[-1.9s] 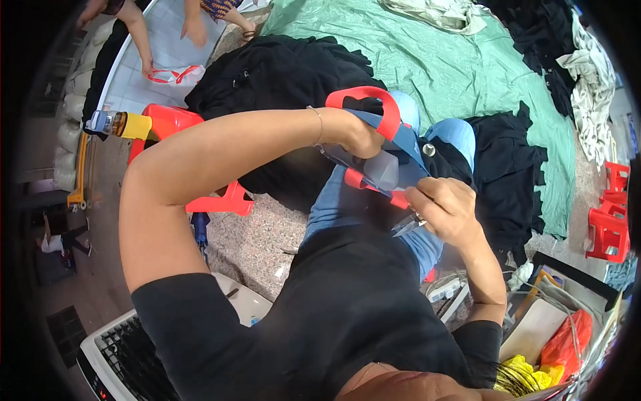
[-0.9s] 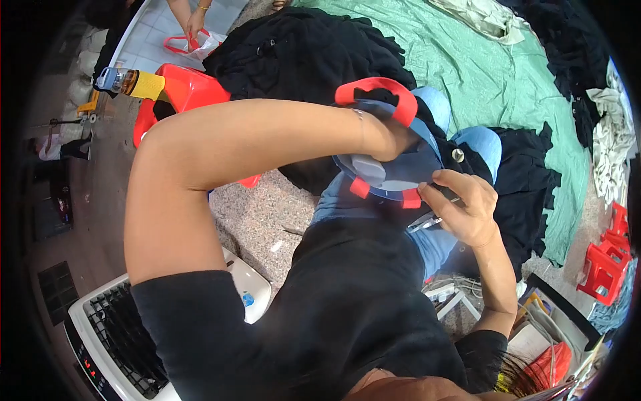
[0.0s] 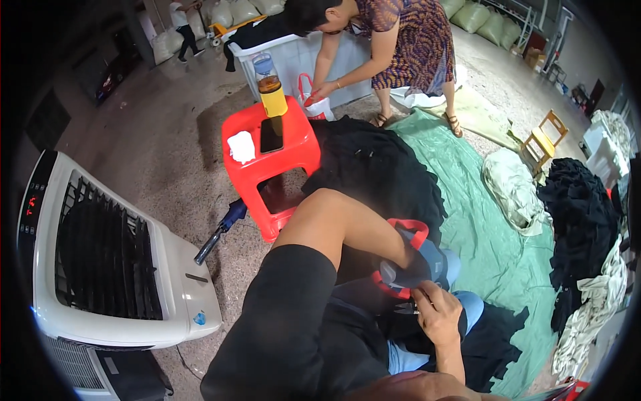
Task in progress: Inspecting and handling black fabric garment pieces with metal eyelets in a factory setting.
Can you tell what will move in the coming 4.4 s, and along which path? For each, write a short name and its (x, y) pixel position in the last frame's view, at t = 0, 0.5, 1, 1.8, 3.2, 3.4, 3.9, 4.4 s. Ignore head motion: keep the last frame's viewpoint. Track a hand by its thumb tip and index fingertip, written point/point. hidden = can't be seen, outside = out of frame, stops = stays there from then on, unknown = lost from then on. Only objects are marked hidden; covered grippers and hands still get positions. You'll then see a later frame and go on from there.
blue bag with red handles: (413, 263) (420, 250) (395, 234) (402, 228) (241, 101) stops
black-tipped thread snips: (407, 309) (431, 276) (413, 262) (420, 241) (459, 361) (462, 350) hidden hidden
black garment with metal buttons: (406, 326) (406, 326) (406, 326) (406, 326) (415, 311) (418, 308) (409, 299) (415, 305)
left hand: (416, 272)/(422, 272) (411, 240)/(408, 234) (396, 82)/(397, 86) (370, 212)/(372, 203) (250, 89)/(224, 80) (357, 211)/(355, 207) (351, 190)/(348, 185) (366, 156)/(355, 147)
right hand: (418, 299)/(416, 290) (441, 278)/(437, 261) (424, 263)/(421, 245) (428, 232)/(421, 214) (462, 349)/(465, 347) (463, 337)/(466, 335) (453, 293)/(448, 290) (445, 293)/(438, 293)

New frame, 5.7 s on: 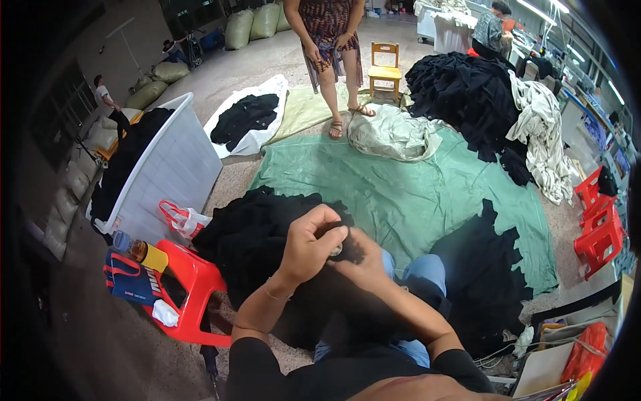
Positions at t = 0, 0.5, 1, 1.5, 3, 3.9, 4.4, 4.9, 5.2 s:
black-tipped thread snips: hidden (453, 204) (495, 228) hidden (408, 201) (386, 173) (361, 166) (362, 156) (361, 156)
black garment with metal buttons: (325, 281) (375, 235) (412, 244) (402, 229) (380, 247) (370, 234) (367, 228) (366, 233) (365, 235)
left hand: (343, 229)/(341, 229) (354, 234)/(361, 216) (404, 210)/(414, 187) (395, 186)/(393, 179) (382, 201)/(391, 199) (355, 168)/(352, 162) (348, 157)/(344, 151) (343, 161)/(338, 155) (342, 165)/(336, 158)
right hand: (331, 260)/(335, 228) (435, 211)/(432, 193) (476, 227)/(477, 211) (436, 211)/(440, 190) (393, 198)/(392, 193) (378, 167)/(380, 162) (359, 166)/(354, 151) (349, 159)/(352, 156) (346, 159)/(346, 159)

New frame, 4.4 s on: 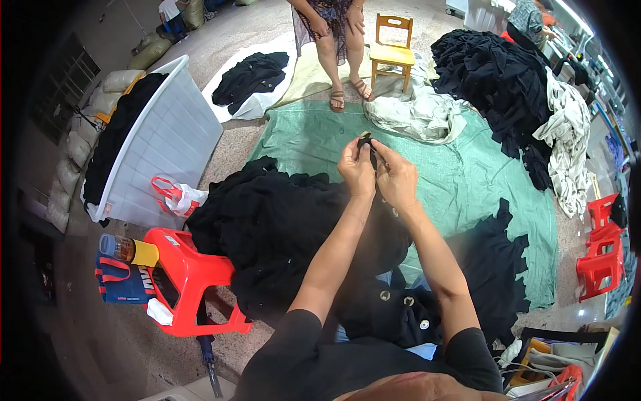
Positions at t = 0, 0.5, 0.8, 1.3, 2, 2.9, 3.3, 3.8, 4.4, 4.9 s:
black-tipped thread snips: (382, 160) (384, 147) (382, 147) (383, 145) (399, 157) (398, 160) (398, 161) (431, 165) hidden hidden
black garment with metal buttons: (379, 226) (376, 231) (375, 234) (379, 236) (378, 228) (381, 233) (384, 234) (380, 224) (315, 177) (352, 125)
left hand: (365, 144)/(361, 136) (360, 149)/(354, 141) (357, 154)/(351, 145) (360, 156)/(354, 148) (366, 155)/(360, 146) (368, 165)/(365, 155) (374, 169)/(373, 159) (369, 154)/(363, 146) (321, 61)/(311, 57) (348, 93)/(328, 76)
right hand: (379, 160)/(375, 141) (367, 150)/(370, 145) (363, 148)/(364, 147) (367, 147)/(366, 148) (386, 153)/(389, 148) (415, 157)/(411, 157) (398, 163)/(402, 161) (423, 167)/(415, 169) (462, 247)/(461, 243) (471, 299)/(477, 294)

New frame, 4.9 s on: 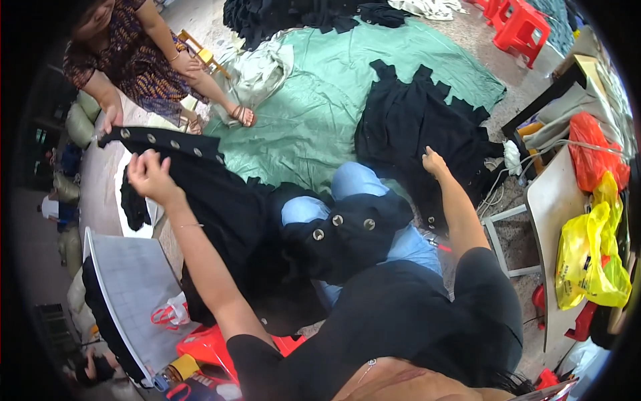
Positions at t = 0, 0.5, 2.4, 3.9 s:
left hand: (146, 159)/(131, 162) (211, 219)/(195, 205) (328, 255)/(325, 248) (311, 270)/(311, 266)
right hand: (418, 155)/(422, 146) (391, 149)/(391, 153) (369, 127)/(374, 110) (390, 188)/(386, 186)

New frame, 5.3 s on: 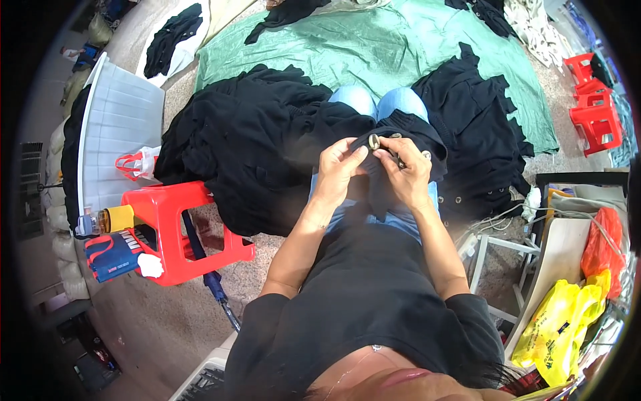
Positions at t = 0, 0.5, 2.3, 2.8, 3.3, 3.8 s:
black-tipped thread snips: (396, 158) (400, 156) (408, 123) (400, 113) (383, 126) (402, 136)
black garment with metal buttons: (381, 170) (380, 172) (378, 158) (378, 163) stops
left hand: (365, 147)/(369, 143) (369, 152)/(372, 144) (374, 119)/(376, 112) (370, 124)/(365, 111) unknown
right hand: (378, 155)/(383, 139) (385, 146)/(385, 140) (388, 113)/(387, 103) (388, 107)/(386, 102) (386, 131)/(392, 120) (385, 131)/(390, 123)

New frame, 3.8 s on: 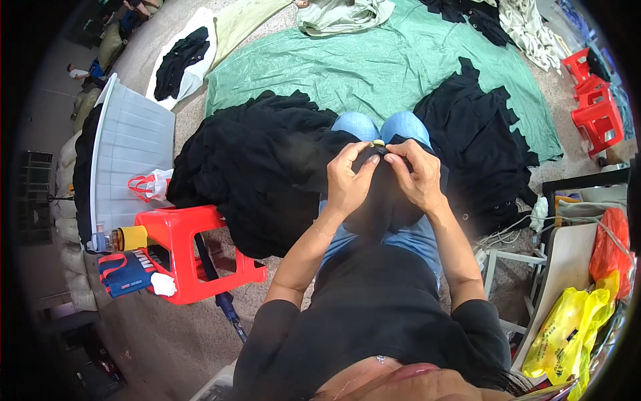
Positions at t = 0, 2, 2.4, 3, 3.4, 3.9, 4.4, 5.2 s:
black-tipped thread snips: (405, 161) hidden hidden hidden hidden hidden hidden (391, 70)
black garment with metal buttons: (383, 192) (458, 70) (571, 86) (472, 138) stops
black garment with metal buttons: hidden hidden hidden hidden (263, 180) (268, 192) (256, 200) (271, 166)
left hand: (374, 157)/(372, 145) outside outside (379, 109)/(382, 99) (290, 199)/(281, 183) (275, 206)/(261, 212) (227, 200)/(215, 190) (177, 154)/(172, 153)

